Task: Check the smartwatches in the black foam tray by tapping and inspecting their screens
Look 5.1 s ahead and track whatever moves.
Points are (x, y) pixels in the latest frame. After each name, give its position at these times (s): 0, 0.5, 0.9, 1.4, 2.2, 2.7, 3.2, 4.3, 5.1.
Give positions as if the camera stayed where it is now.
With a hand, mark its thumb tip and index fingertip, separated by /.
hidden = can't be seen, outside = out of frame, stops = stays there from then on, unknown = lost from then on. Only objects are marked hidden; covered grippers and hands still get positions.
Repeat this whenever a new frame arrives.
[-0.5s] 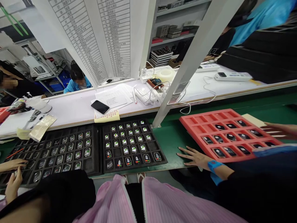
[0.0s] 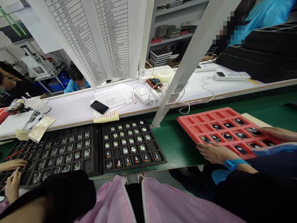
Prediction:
silver-cased smartwatch: hidden (119, 150) (135, 136) (140, 133) (134, 95) (139, 93) (138, 93) (136, 110) (128, 136)
purple-cased smartwatch: hidden (164, 137) (153, 136) (154, 131) (161, 98) (162, 94) (160, 95) (154, 106) (151, 118)

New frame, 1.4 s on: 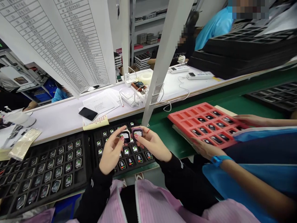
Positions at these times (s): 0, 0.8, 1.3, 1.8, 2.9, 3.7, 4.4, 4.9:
silver-cased smartwatch: (125, 137) (113, 102) (117, 100) (116, 101) (117, 116) (115, 141) (113, 152) (119, 152)
purple-cased smartwatch: (138, 133) (137, 103) (137, 100) (136, 100) (133, 111) (134, 121) (144, 146) (144, 146)
left hand: (124, 137)/(125, 127) (121, 108)/(113, 92) (126, 106)/(117, 89) (123, 106)/(116, 89) (124, 121)/(117, 107) (118, 143)/(113, 132) (117, 156)/(111, 144) (124, 157)/(116, 143)
right hand: (134, 135)/(132, 130) (143, 96)/(130, 95) (143, 92)/(130, 92) (142, 95)/(129, 93) (134, 112)/(127, 104) (135, 124)/(129, 115) (145, 149)/(144, 140) (129, 156)/(126, 152)

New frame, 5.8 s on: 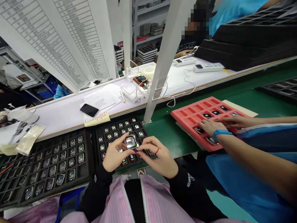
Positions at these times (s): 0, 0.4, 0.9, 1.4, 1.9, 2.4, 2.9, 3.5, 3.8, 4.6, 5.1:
silver-cased smartwatch: (131, 142) (138, 143) (127, 127) (120, 75) (136, 68) (138, 120) (125, 135) (125, 137) (127, 138) (121, 135) (116, 92)
clear screen protective film: hidden hidden (151, 143) (142, 154) (155, 155) (157, 146) (129, 135) (126, 137) (127, 137) (135, 139) (143, 158)
left hand: (136, 152)/(129, 133) (144, 153)/(137, 133) (131, 134)/(128, 120) (131, 83)/(122, 63) (146, 73)/(139, 50) (147, 127)/(137, 107) (131, 142)/(122, 125) (130, 143)/(124, 127) (131, 143)/(126, 127) (120, 137)/(119, 126) (123, 99)/(115, 83)
right hand: (140, 150)/(137, 149) (144, 149)/(141, 150) (159, 145)/(157, 148) (150, 158)/(146, 155) (161, 156)/(158, 148) (163, 140)/(160, 138) (130, 133)/(131, 134) (128, 134)/(129, 136) (130, 134)/(131, 135) (138, 135)/(140, 136) (144, 153)/(144, 154)

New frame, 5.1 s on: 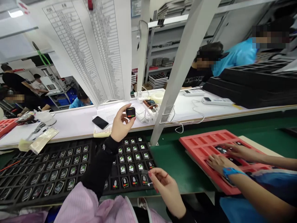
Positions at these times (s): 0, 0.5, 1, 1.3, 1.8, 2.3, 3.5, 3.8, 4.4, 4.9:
silver-cased smartwatch: (131, 112) (141, 101) (140, 101) (147, 119) (135, 148) (125, 153) (125, 152) (125, 153) (128, 156) (128, 156)
clear screen protective film: (147, 178) (159, 178) (159, 179) (164, 167) (147, 155) (126, 152) (126, 152) hidden hidden hidden
left hand: (135, 118)/(131, 105) (148, 107)/(142, 92) (147, 107)/(141, 90) (152, 126)/(147, 109) (140, 156)/(133, 140) (130, 158)/(124, 143) (129, 159)/(125, 144) (127, 158)/(123, 145) (131, 162)/(127, 144) (131, 163)/(127, 146)
right hand: (149, 171)/(149, 174) (162, 174)/(160, 175) (162, 176)/(161, 177) (169, 165)/(166, 165) (148, 150)/(148, 152) (128, 150)/(128, 151) (128, 150)/(128, 151) (136, 144)/(128, 143) (130, 160)/(124, 148) (132, 161)/(125, 150)

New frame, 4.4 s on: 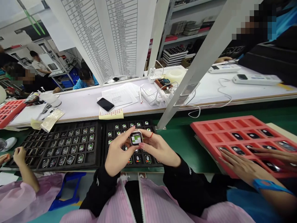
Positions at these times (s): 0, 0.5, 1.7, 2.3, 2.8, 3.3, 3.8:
light-cased smartwatch: hidden hidden (127, 147) (129, 146) (133, 139) (134, 141) (133, 144)
light-cased smartwatch: hidden hidden hidden (151, 141) (145, 140) (143, 141) (143, 144)
left hand: (138, 145)/(135, 127) (138, 146)/(134, 129) (127, 145)/(126, 142) (133, 148)/(134, 144) (137, 141)/(133, 134) (133, 140)/(133, 136) (133, 143)/(133, 138)

